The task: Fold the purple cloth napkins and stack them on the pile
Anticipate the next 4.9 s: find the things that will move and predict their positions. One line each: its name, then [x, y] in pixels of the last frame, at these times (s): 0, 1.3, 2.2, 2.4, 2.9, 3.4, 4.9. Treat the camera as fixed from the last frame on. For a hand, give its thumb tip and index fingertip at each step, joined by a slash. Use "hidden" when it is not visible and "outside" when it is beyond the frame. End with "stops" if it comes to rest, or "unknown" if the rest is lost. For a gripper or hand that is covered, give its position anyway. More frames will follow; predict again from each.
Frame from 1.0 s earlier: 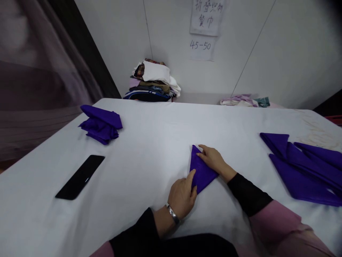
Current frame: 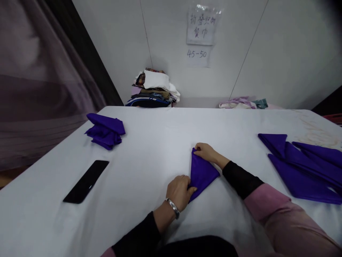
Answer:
purple cloth napkin: [201, 173] [184, 169] [185, 167] stops
left hand: [194, 189]/[190, 187] [160, 188]/[162, 180] [163, 183]/[163, 177] [160, 180]/[164, 178] [159, 180]/[164, 180] [202, 186]/[201, 166] unknown
right hand: [195, 152]/[195, 152] [210, 176]/[203, 174] [210, 175]/[203, 173] [211, 175]/[203, 173] [209, 176]/[204, 174] [210, 177]/[203, 175] [189, 178]/[191, 157]

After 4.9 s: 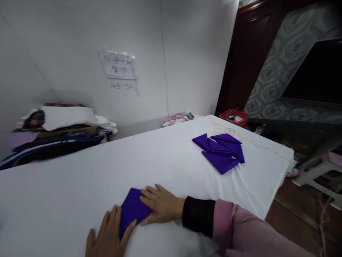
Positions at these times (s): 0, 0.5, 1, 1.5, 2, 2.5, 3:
right hand: [142, 228]/[139, 197] [143, 231]/[140, 202] [128, 231]/[125, 200] [137, 223]/[131, 201] [157, 215]/[149, 196] [160, 214]/[158, 187] [129, 227]/[131, 198]

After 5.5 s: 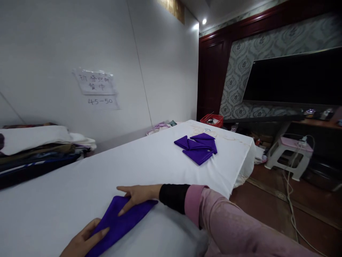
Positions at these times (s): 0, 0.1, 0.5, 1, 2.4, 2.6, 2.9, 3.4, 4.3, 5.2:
purple cloth napkin: [120, 221] [122, 224] [128, 231] [119, 212] hidden hidden [169, 146] stops
left hand: [110, 226]/[110, 227] [109, 230]/[113, 220] [110, 234]/[113, 227] [112, 211]/[113, 202] [118, 213]/[118, 212] [118, 213]/[118, 212] [118, 213]/[117, 213] [119, 213]/[118, 213] stops
right hand: [119, 223]/[117, 188] [122, 216]/[117, 187] [129, 217]/[112, 208] [124, 198]/[124, 188] unknown

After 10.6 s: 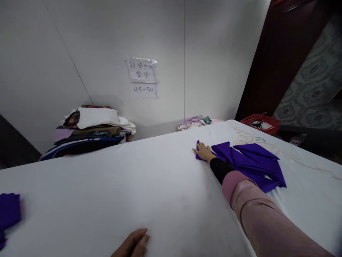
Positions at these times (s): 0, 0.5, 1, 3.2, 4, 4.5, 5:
purple cloth napkin: [9, 211] [9, 211] [9, 211] [149, 210] [138, 235] [128, 232] [147, 232]
right hand: [193, 149]/[197, 144] [192, 157]/[194, 149] [178, 223]/[174, 198] [159, 234]/[156, 220] outside outside/[138, 254] outside/[161, 250]

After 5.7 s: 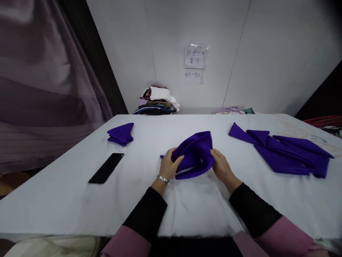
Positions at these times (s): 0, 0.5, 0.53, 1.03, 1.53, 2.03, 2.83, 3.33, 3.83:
purple cloth napkin: [193, 153] [203, 155] [203, 156] [195, 159] [208, 165] [196, 157] [204, 150] [206, 144] [206, 143]
left hand: [181, 157]/[180, 152] [179, 155]/[182, 156] [178, 154]/[182, 156] [169, 150]/[174, 156] [194, 171]/[190, 169] [155, 149]/[153, 151] [155, 134]/[154, 135] [188, 163]/[190, 160] [187, 162]/[186, 157]
right hand: [210, 152]/[208, 155] [217, 149]/[213, 151] [218, 149]/[214, 151] [211, 151]/[209, 148] [191, 168]/[193, 153] [229, 152]/[225, 139] [239, 150]/[237, 145] [203, 161]/[199, 157] [197, 158]/[194, 160]

